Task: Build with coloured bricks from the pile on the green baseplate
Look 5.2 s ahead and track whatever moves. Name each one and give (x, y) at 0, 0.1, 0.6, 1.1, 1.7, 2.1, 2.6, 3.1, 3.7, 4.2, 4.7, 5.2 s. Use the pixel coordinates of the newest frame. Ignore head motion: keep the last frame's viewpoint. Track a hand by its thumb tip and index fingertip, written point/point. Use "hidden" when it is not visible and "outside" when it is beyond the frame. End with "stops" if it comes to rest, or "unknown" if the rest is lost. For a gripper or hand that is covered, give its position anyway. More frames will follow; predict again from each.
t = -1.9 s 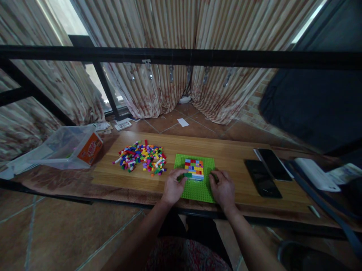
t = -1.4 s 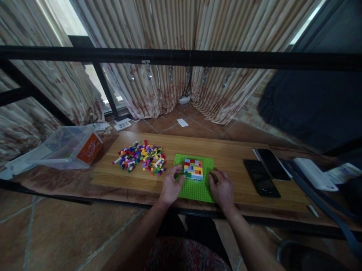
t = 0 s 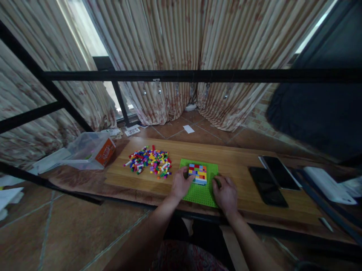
left hand: (194, 175)/(190, 168) (192, 175)/(188, 168) (154, 182)/(156, 176) (164, 178)/(166, 178) (190, 174)/(192, 175) (190, 177)/(193, 177) (191, 174)/(193, 176) (191, 173)/(194, 175) (192, 173)/(194, 176) (192, 174)/(194, 178) (186, 172)/(189, 170) (189, 173)/(189, 170)

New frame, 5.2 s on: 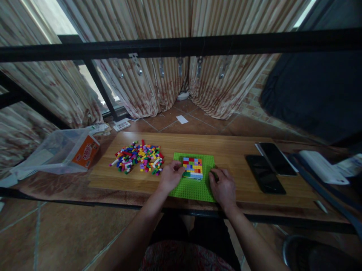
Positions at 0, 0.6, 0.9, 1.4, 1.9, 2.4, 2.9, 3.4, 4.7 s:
small purple brick: hidden hidden hidden (159, 171) (157, 172) (164, 170) (186, 168) (186, 168) hidden
left hand: (182, 169)/(182, 165) (183, 169)/(184, 167) (183, 170)/(184, 167) (156, 175)/(159, 172) (155, 178)/(159, 176) (164, 173)/(166, 173) (185, 171)/(191, 173) stops

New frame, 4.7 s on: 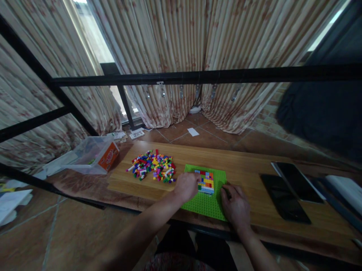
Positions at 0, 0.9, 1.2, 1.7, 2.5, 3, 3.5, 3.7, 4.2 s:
left hand: (197, 181)/(201, 184) (196, 182)/(197, 183) (194, 182)/(196, 183) (196, 182)/(199, 184) (194, 182)/(200, 184) (192, 176)/(192, 173) (195, 182)/(196, 177) (195, 182)/(196, 177) (193, 189)/(194, 183)

